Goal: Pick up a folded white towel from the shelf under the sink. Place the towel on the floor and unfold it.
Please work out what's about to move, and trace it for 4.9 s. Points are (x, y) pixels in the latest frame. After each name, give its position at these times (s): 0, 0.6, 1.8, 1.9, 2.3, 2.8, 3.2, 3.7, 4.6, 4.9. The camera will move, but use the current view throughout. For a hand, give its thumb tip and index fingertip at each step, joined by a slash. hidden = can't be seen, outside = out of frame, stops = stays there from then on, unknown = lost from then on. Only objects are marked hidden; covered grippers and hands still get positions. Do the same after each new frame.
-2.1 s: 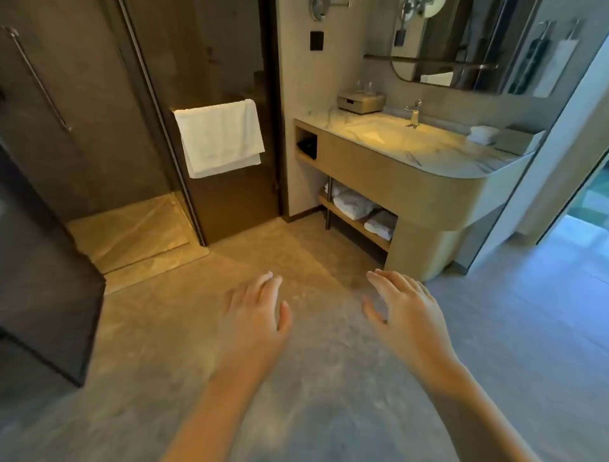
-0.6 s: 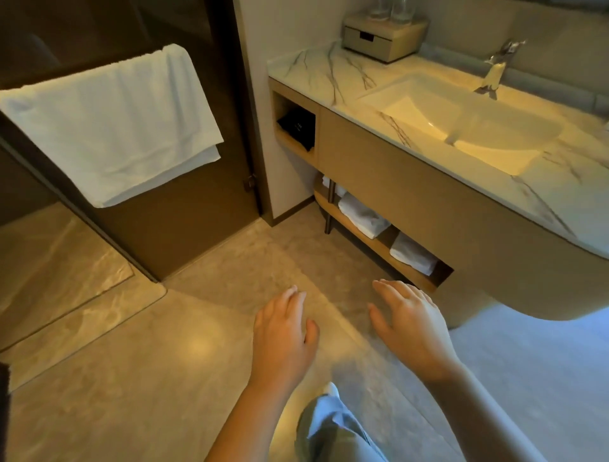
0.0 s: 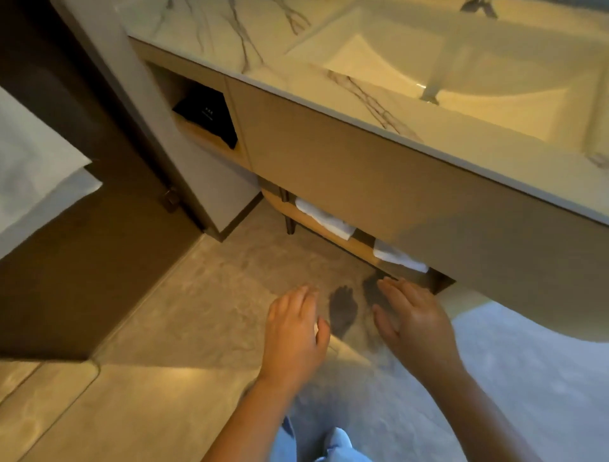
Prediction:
white towel: (398, 256) (398, 256) (399, 242) (397, 244) (387, 255) (389, 253) (369, 260) (321, 299) (148, 450) outside
left hand: (323, 322)/(320, 295) (335, 281)/(336, 270) (360, 266)/(360, 253) (360, 266)/(360, 253) (356, 266)/(356, 252) (359, 267)/(357, 250) (354, 267)/(346, 244) (310, 286)/(303, 264) (124, 446)/(103, 437) outside
right hand: (377, 314)/(379, 289) (364, 292)/(372, 280) (385, 257)/(390, 252) (383, 258)/(389, 253) (373, 274)/(384, 263) (378, 276)/(385, 263) (362, 270)/(369, 255) (315, 286)/(315, 267) (135, 431)/(120, 420) outside

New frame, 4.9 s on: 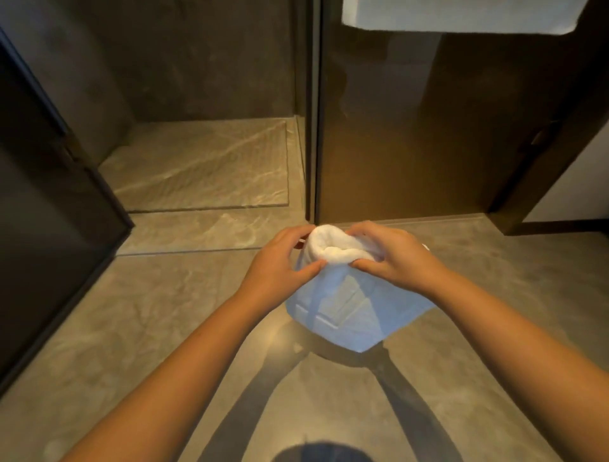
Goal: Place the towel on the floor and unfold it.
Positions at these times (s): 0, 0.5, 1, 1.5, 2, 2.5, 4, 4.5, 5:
white towel: (352, 293) (339, 279) (402, 251) (399, 318) (396, 318) (400, 318) (356, 326) (364, 320) (376, 328)
left hand: (325, 263)/(319, 227) (313, 266)/(311, 235) (384, 272)/(376, 252) (394, 363)/(385, 342) (394, 353)/(386, 335) (395, 337)/(385, 319) (299, 337)/(286, 329) (318, 314)/(314, 293) (366, 334)/(379, 322)
right hand: (347, 262)/(342, 236) (333, 261)/(327, 238) (401, 267)/(394, 251) (425, 345)/(428, 325) (421, 344)/(429, 337) (418, 324)/(430, 306) (418, 341)/(426, 336) (424, 340)/(424, 326) (382, 318)/(375, 298)

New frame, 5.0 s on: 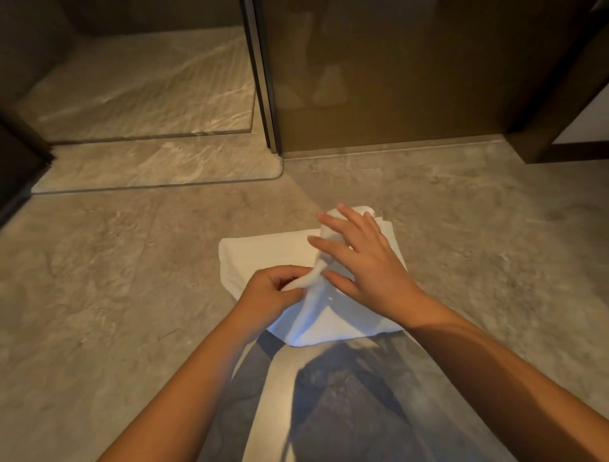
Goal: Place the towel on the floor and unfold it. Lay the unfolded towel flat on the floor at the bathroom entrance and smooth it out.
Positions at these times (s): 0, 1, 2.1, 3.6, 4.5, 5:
white towel: (314, 281) (346, 192) (302, 192) (324, 283) stops
left hand: (304, 288)/(317, 273) (263, 156)/(255, 145) (265, 221)/(266, 214) (309, 304)/(306, 291) (351, 258)/(360, 222) (345, 291)/(357, 286)
right hand: (324, 267)/(313, 238) (457, 89)/(449, 90) (444, 189)/(436, 185) (431, 289)/(438, 280) (380, 272)/(374, 263) (371, 296)/(362, 285)

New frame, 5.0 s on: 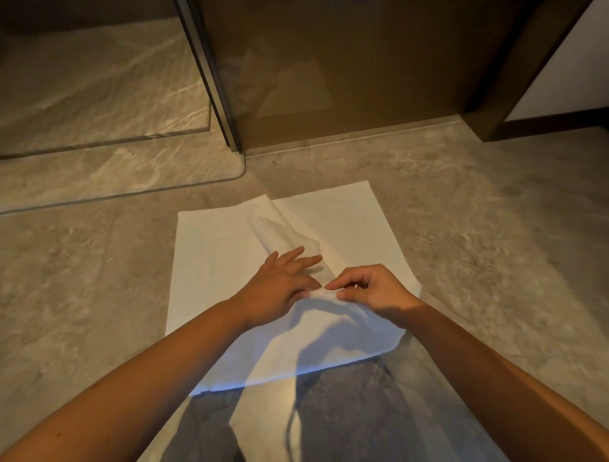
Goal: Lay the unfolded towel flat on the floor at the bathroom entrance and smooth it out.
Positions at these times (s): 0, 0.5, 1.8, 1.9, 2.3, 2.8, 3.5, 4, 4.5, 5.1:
white towel: (290, 286) (285, 288) (189, 296) (190, 303) (206, 304) (196, 309) (128, 141) (348, 209) (351, 229) (334, 187)
left hand: (309, 290)/(322, 283) (282, 299)/(281, 299) (9, 238)/outside (8, 271)/outside (52, 384)/(30, 389) (22, 397)/(6, 400) outside (241, 135)/(222, 100) (375, 148)/(341, 135) (205, 177)/(204, 179)
right hand: (335, 293)/(323, 283) (335, 309)/(337, 305) (296, 238)/(306, 240) (297, 263)/(307, 262) (336, 331)/(333, 322) (335, 282)/(338, 280) outside outside outside outside

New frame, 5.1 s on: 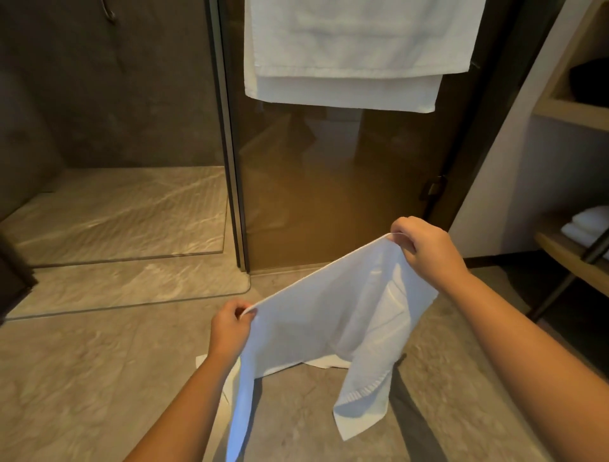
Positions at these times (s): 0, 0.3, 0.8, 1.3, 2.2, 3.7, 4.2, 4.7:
white towel: (328, 319) (334, 312) (339, 327) (311, 374) (300, 388) (299, 380) (306, 367) (301, 369)
left hand: (253, 307)/(255, 309) (259, 266)/(263, 268) (257, 250)/(257, 254) (256, 320)/(247, 306) (291, 429)/(294, 415) (306, 392)/(293, 357) stops
right hand: (386, 246)/(391, 240) (442, 244)/(443, 243) (425, 240)/(425, 241) (343, 297)/(335, 281) (409, 404)/(401, 403) (382, 322)/(387, 315) (378, 311)/(372, 297) (400, 356)/(404, 349)

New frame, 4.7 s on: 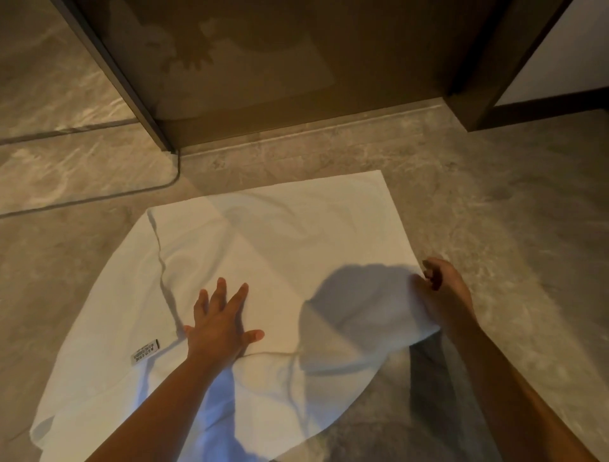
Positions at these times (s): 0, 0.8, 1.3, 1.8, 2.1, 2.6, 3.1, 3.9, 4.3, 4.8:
white towel: (252, 300) (248, 316) (257, 338) (252, 351) (253, 350) (230, 338) (186, 346) (167, 334) (158, 324) (155, 334)
left hand: (261, 327)/(241, 280) (284, 344)/(272, 324) (289, 364)/(278, 317) (197, 369)/(201, 322) (120, 379)/(104, 330) (90, 394)/(84, 393) outside (33, 400)/outside (39, 401)/outside (37, 401)/outside
right hand: (413, 273)/(421, 260) (439, 295)/(439, 298) (439, 366)/(450, 346) (368, 369)/(374, 335) (230, 369)/(231, 323) (149, 364)/(157, 318) (149, 374)/(147, 309) (64, 351)/(68, 304) (44, 302)/(45, 264) (85, 310)/(92, 261)

